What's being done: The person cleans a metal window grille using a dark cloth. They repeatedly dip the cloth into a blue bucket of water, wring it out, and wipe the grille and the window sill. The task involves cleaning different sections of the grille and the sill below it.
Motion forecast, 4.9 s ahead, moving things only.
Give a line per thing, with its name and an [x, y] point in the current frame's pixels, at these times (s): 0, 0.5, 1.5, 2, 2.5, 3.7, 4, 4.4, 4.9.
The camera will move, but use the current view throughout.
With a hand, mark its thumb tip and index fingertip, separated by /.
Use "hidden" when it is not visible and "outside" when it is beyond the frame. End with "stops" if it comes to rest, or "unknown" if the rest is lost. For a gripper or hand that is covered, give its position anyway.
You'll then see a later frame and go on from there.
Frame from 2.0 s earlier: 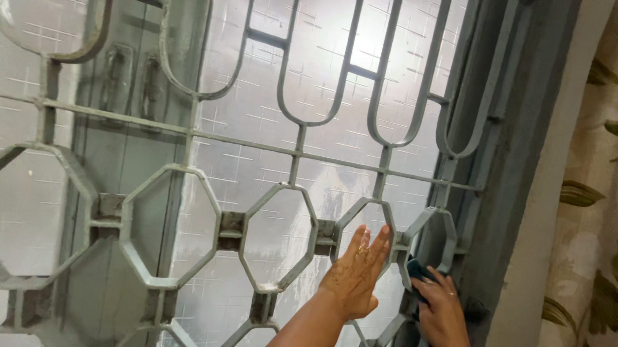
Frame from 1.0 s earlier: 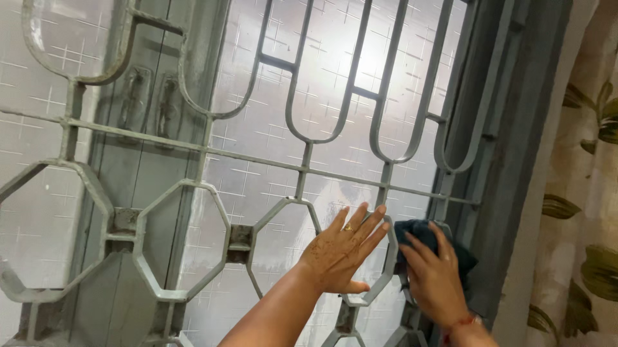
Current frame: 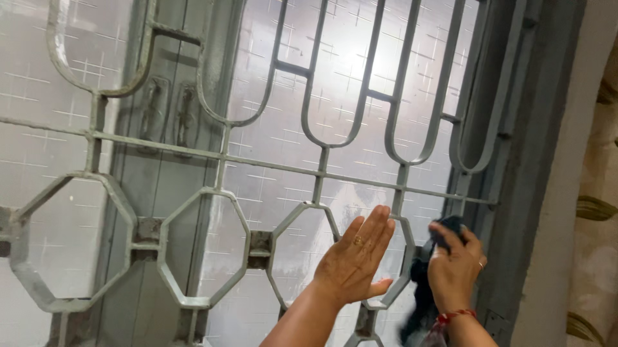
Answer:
dark teal cloth: [434, 258] [418, 278] [406, 261] [399, 270] [382, 266] [399, 245] [391, 260] [363, 240] [346, 274]
left hand: [389, 277]/[390, 220] [363, 269]/[368, 226] [352, 264]/[360, 230] [344, 267]/[363, 237] [329, 277]/[334, 229] [320, 294]/[325, 249] [318, 283]/[317, 227] [313, 288]/[311, 228] [263, 295]/[273, 231]
right hand: [436, 247]/[429, 226] [411, 288]/[416, 255] [399, 260]/[393, 247] [387, 300]/[376, 283] [405, 241]/[408, 217] [372, 281]/[368, 247] [363, 252]/[371, 230] [340, 268]/[324, 230] [308, 284]/[311, 268]

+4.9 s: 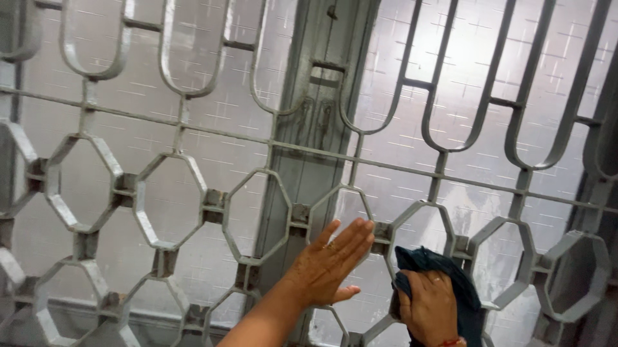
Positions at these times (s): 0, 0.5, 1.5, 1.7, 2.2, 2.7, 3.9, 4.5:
dark teal cloth: [441, 284] [396, 264] [411, 276] [383, 279] [386, 258] [383, 259] [353, 272] [333, 266]
left hand: [357, 287]/[368, 231] [351, 295]/[360, 230] [338, 309]/[355, 232] [343, 302]/[359, 232] [330, 293]/[329, 221] [330, 289]/[330, 221] [292, 268]/[311, 223] [278, 256]/[289, 207]
right hand: [400, 287]/[404, 272] [426, 237]/[418, 236] [379, 256]/[385, 229] [395, 240]/[406, 216] [362, 234]/[389, 193] [368, 265]/[364, 225] [335, 287]/[339, 244] [337, 233]/[348, 204]

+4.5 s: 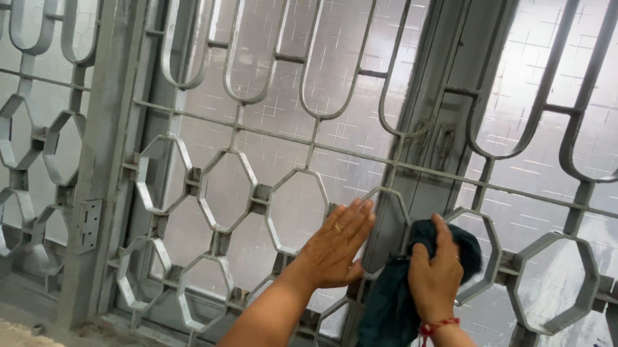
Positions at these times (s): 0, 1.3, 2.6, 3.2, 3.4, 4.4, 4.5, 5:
dark teal cloth: [415, 275] [393, 267] [333, 272] [329, 284] [322, 288] [314, 309] [304, 309] [289, 345]
left hand: [358, 258]/[371, 212] [338, 252]/[351, 214] [272, 271]/[276, 245] [256, 275]/[277, 249] [250, 276]/[276, 253] [260, 275]/[278, 255] [256, 267]/[273, 248] [276, 307]/[288, 296]
right hand: [420, 241]/[433, 212] [380, 282]/[368, 251] [297, 272]/[309, 234] [299, 287]/[299, 249] [299, 290]/[300, 251] [270, 299]/[265, 292] [261, 293]/[262, 287] [298, 321]/[299, 301]

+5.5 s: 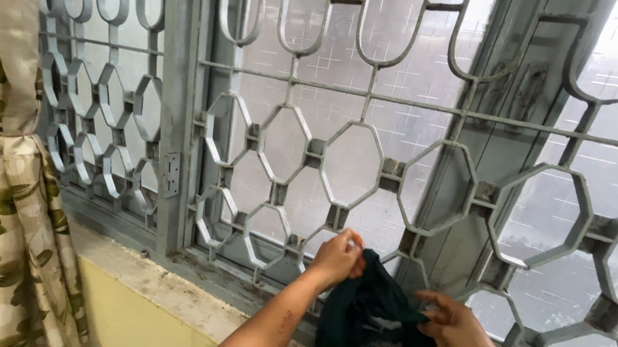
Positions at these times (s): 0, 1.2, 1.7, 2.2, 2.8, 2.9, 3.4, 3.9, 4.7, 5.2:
dark teal cloth: [372, 307] [407, 325] [425, 312] [410, 313] [433, 306] [436, 312] [411, 305] [402, 321] [402, 328] [384, 306]
left hand: [359, 248]/[360, 244] [393, 260]/[394, 250] [398, 258]/[400, 249] [395, 259]/[398, 247] [408, 265]/[419, 256] [409, 275]/[419, 269] [391, 255]/[390, 245] [396, 254]/[389, 251] [404, 253]/[398, 255] [372, 266]/[371, 253]
right hand: [429, 325]/[422, 296] [412, 270]/[415, 256] [431, 259]/[433, 243] [419, 267]/[420, 252] [440, 284]/[434, 270] [434, 281]/[429, 267] [418, 272]/[419, 272] [410, 261]/[411, 261] [420, 260]/[422, 261] [400, 299]/[408, 291]

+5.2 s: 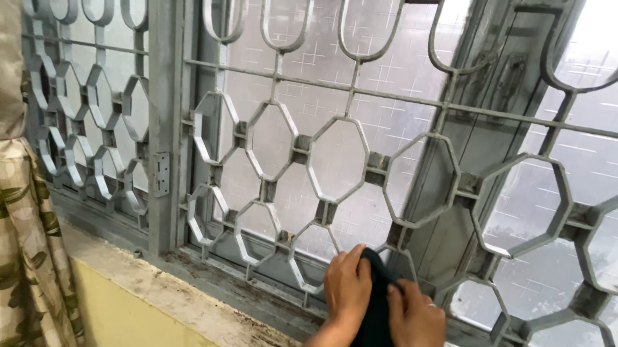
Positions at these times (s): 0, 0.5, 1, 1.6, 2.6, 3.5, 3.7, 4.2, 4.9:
dark teal cloth: [377, 299] [377, 261] [388, 277] [362, 282] [347, 285] [391, 320] [415, 323] [343, 310] [312, 316]
left hand: [363, 259]/[362, 246] [392, 256]/[394, 235] [390, 256]/[390, 238] [348, 264]/[350, 248] [331, 280]/[331, 264] [341, 300]/[341, 296] [340, 301]/[338, 290] [316, 286]/[325, 281] [281, 283]/[286, 283]
right hand: [392, 291]/[400, 283] [394, 292]/[400, 275] [402, 265]/[408, 245] [361, 291]/[363, 265] [358, 271]/[373, 255] [381, 297]/[380, 281] [387, 312]/[388, 301] [341, 329]/[343, 294] [317, 318]/[324, 288]

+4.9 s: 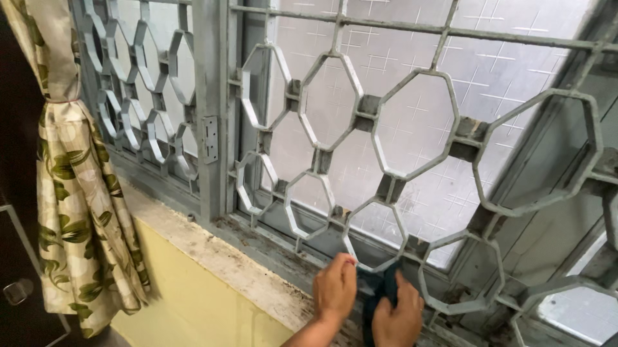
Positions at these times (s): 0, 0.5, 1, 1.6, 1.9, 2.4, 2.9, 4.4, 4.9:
dark teal cloth: [382, 299] [361, 267] [418, 296] [482, 339] outside outside [562, 342] [499, 346] outside
left hand: [347, 262]/[352, 261] [319, 253]/[325, 251] [368, 256]/[373, 255] [483, 342]/[461, 300] [508, 312]/[488, 297] outside/[509, 290] [543, 301]/[529, 301] [489, 301]/[505, 269] [484, 301]/[503, 268]
right hand: [387, 301]/[397, 270] [354, 268]/[361, 239] [434, 287]/[429, 260] [508, 320]/[515, 298] [516, 344]/[522, 322] outside/[565, 323] [554, 328]/[602, 315] [512, 338]/[504, 318] outside/[509, 331]

